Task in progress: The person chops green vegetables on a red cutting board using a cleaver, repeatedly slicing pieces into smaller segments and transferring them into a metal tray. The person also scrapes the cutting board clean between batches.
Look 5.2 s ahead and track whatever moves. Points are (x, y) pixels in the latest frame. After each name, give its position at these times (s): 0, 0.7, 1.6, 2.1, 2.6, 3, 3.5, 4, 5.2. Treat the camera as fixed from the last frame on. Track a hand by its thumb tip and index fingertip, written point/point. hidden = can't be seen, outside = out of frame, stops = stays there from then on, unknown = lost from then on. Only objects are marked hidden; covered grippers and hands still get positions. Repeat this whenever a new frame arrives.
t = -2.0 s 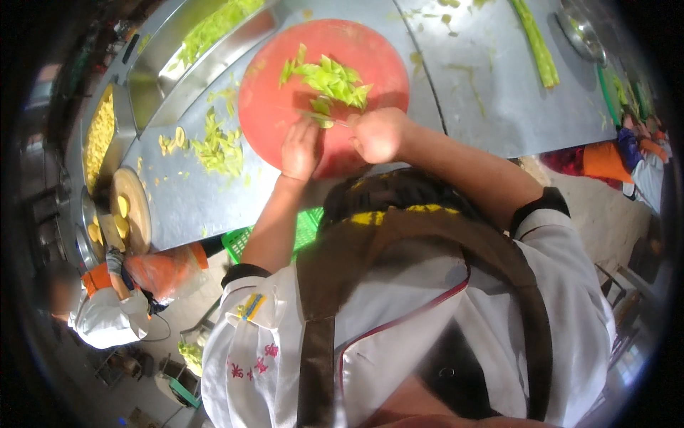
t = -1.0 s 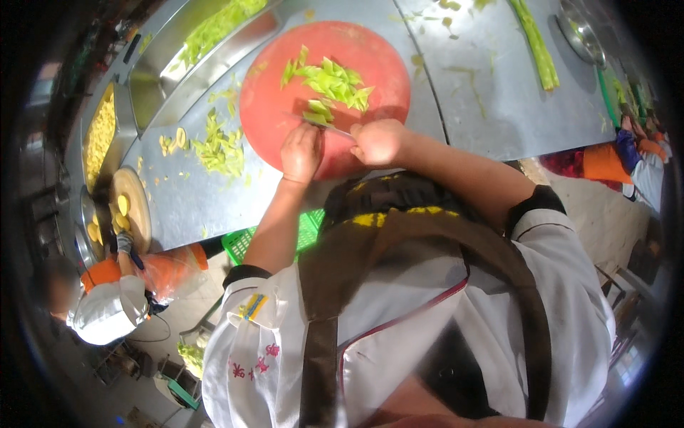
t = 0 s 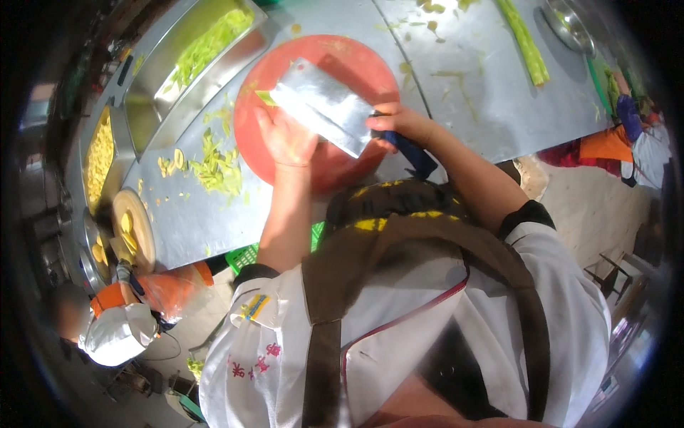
cleaver with dark blue handle: (333, 111) (372, 95) (268, 54) (319, 37) (383, 84) (377, 81) (362, 72) (330, 111) (397, 97)
pile of sliced green vegetable: (329, 95) (336, 96) (228, 42) (207, 45) stops
small handful of green vegetable slices: (312, 131) (312, 131) (312, 131) (312, 131) (312, 131) (294, 93) (313, 101) (315, 116) hidden
left hand: (252, 106)/(290, 75) (339, 102)/(313, 72) (242, 30)/(207, 31) (183, 60)/(186, 60) (292, 64)/(274, 53) (300, 85)/(291, 71) (322, 123)/(309, 92) (334, 124)/(290, 113) (129, 61)/(134, 58)
right hand: (368, 122)/(368, 129) (378, 114)/(381, 118) (268, 75)/(273, 66) (335, 60)/(332, 56) (395, 102)/(396, 103) (389, 99)/(389, 100) (379, 87)/(380, 89) (353, 130)/(355, 131) (423, 139)/(416, 123)

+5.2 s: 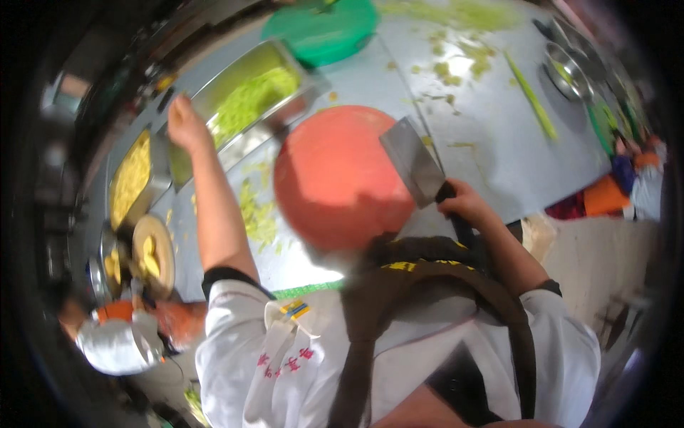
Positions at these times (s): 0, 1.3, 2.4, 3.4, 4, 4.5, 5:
cleaver with dark blue handle: (417, 169) (557, 163) (553, 166) (389, 166) (416, 138) (392, 150) (381, 164)
long peeled green vegetable stalk: (532, 96) (532, 96) (507, 53) (314, 213) (313, 212) (298, 188) (295, 191)
left hand: (180, 100)/(184, 98) (512, 115)/(522, 106) (516, 86)/(537, 65) (363, 168)/(360, 154) (339, 194)/(335, 173) (339, 177)/(337, 159) (346, 176)/(343, 162)
right hand: (438, 206)/(433, 192) (549, 170)/(546, 171) (547, 173)/(545, 174) (412, 190)/(414, 184) (422, 164)/(426, 158) (412, 169)/(415, 165) (410, 175)/(413, 169)

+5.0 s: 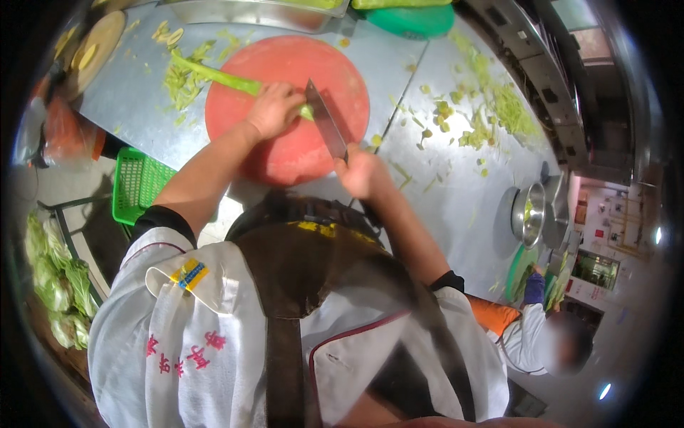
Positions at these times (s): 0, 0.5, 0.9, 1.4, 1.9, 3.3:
cleaver with dark blue handle: (329, 128) (316, 115) (318, 115) (306, 110) (305, 111) (299, 118)
long peeled green vegetable stalk: (244, 86) (243, 84) (238, 83) (233, 81) (228, 81) (223, 100)
left hand: (293, 112)/(303, 99) (294, 113)/(300, 100) (286, 109)/(291, 96) (286, 106)/(289, 92) (277, 103)/(280, 91) (274, 117)/(277, 105)
right hand: (342, 159)/(349, 157) (324, 144)/(333, 144) (329, 147)/(340, 146) (314, 138)/(324, 137) (318, 139)/(328, 140) (314, 147)/(322, 142)

